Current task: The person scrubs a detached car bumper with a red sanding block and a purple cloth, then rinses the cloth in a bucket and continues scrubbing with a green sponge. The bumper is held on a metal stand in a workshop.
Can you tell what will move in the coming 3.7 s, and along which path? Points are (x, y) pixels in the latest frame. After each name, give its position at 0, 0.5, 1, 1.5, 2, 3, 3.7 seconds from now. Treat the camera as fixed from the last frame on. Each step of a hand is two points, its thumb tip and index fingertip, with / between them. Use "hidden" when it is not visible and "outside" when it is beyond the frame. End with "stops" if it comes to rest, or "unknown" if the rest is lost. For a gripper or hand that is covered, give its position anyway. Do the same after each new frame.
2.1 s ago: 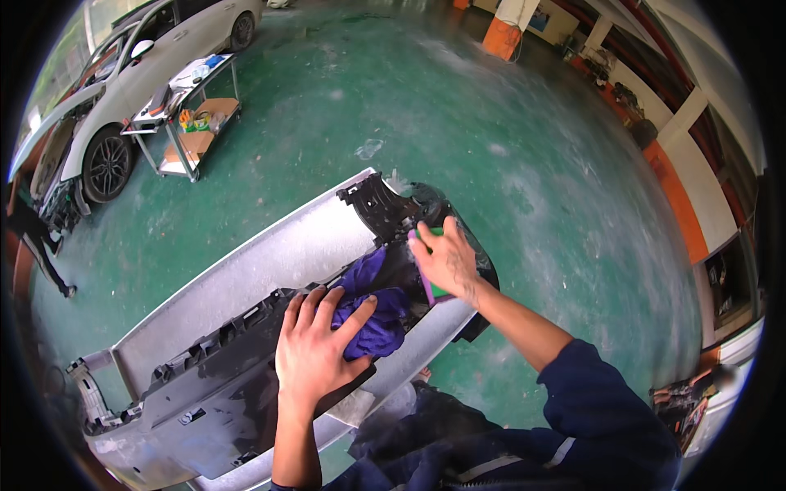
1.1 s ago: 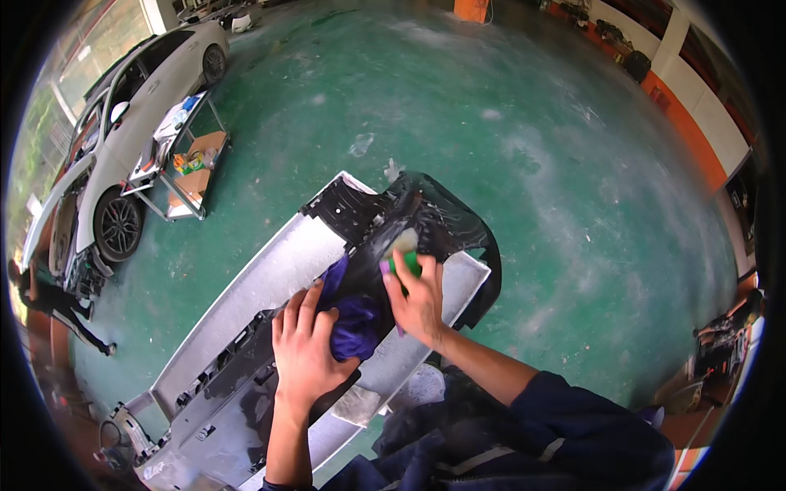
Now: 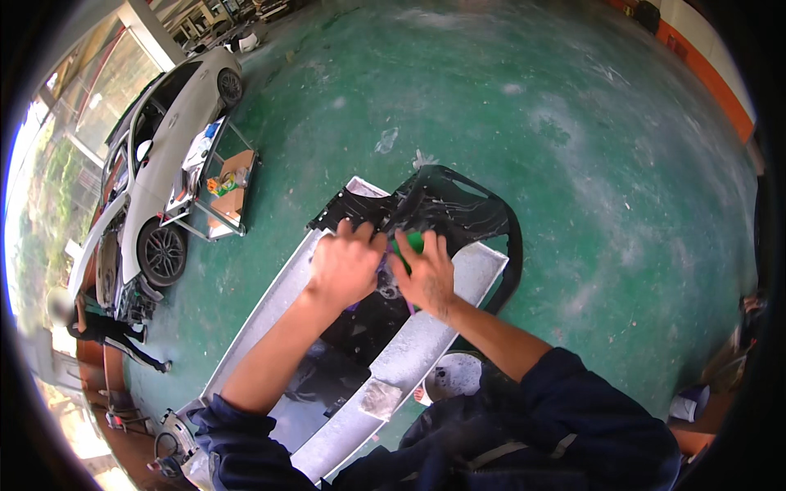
purple cloth: (354, 280) (339, 304) stops
green sanding block with purple sandpaper: (410, 261) (439, 235) (433, 278) (443, 243) (428, 273) (420, 286) (438, 259)
left hand: (369, 270)/(372, 250) (341, 331)/(331, 278) (343, 332)/(334, 281) stops
right hand: (391, 259)/(398, 234) (423, 218)/(435, 200) (413, 270)/(420, 249) (428, 226)/(438, 208) (411, 261)/(422, 241) (403, 281)/(409, 257) (420, 245)/(426, 224)

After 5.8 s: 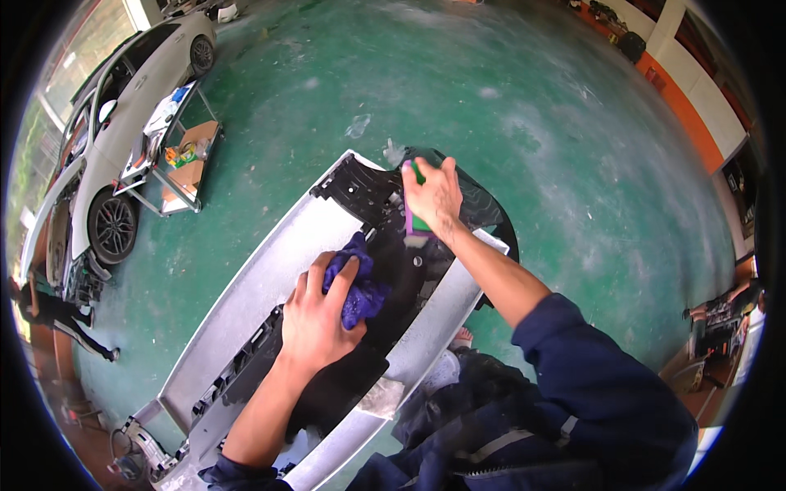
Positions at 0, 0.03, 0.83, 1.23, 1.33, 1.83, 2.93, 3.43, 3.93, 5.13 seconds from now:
green sanding block with purple sandpaper: (418, 199) (414, 206) (405, 260) (419, 250) (437, 216) (423, 260) (431, 215) (395, 232) (425, 191) (439, 240)
right hand: (397, 184)/(407, 175) (392, 188)/(402, 180) (389, 227)/(397, 204) (404, 221)/(410, 200) (415, 202)/(425, 184) (405, 241)/(408, 218) (410, 197)/(418, 181) (382, 208)/(393, 188) (411, 168)/(428, 157) (426, 230)/(433, 209)

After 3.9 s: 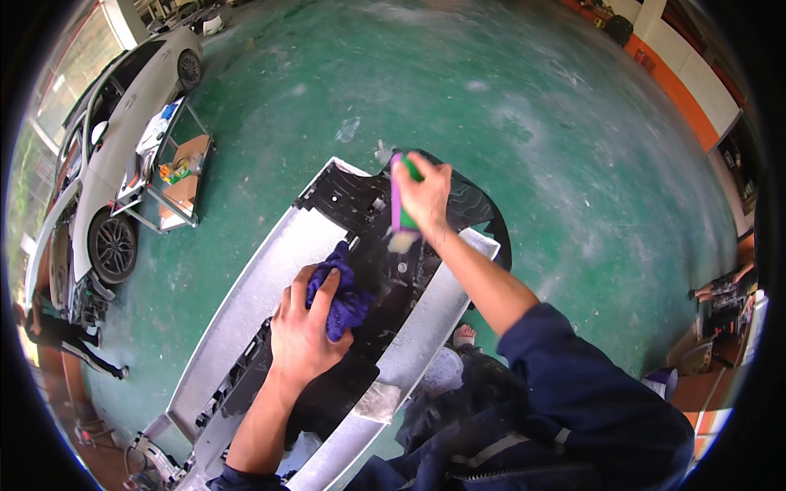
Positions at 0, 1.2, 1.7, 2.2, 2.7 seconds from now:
green sanding block with purple sandpaper: (407, 194) (424, 242) (431, 249) (423, 242) (419, 218)
right hand: (390, 171)/(407, 159) (409, 233)/(415, 212) (416, 234)/(421, 212) (411, 225)/(415, 206) (399, 199)/(407, 183)

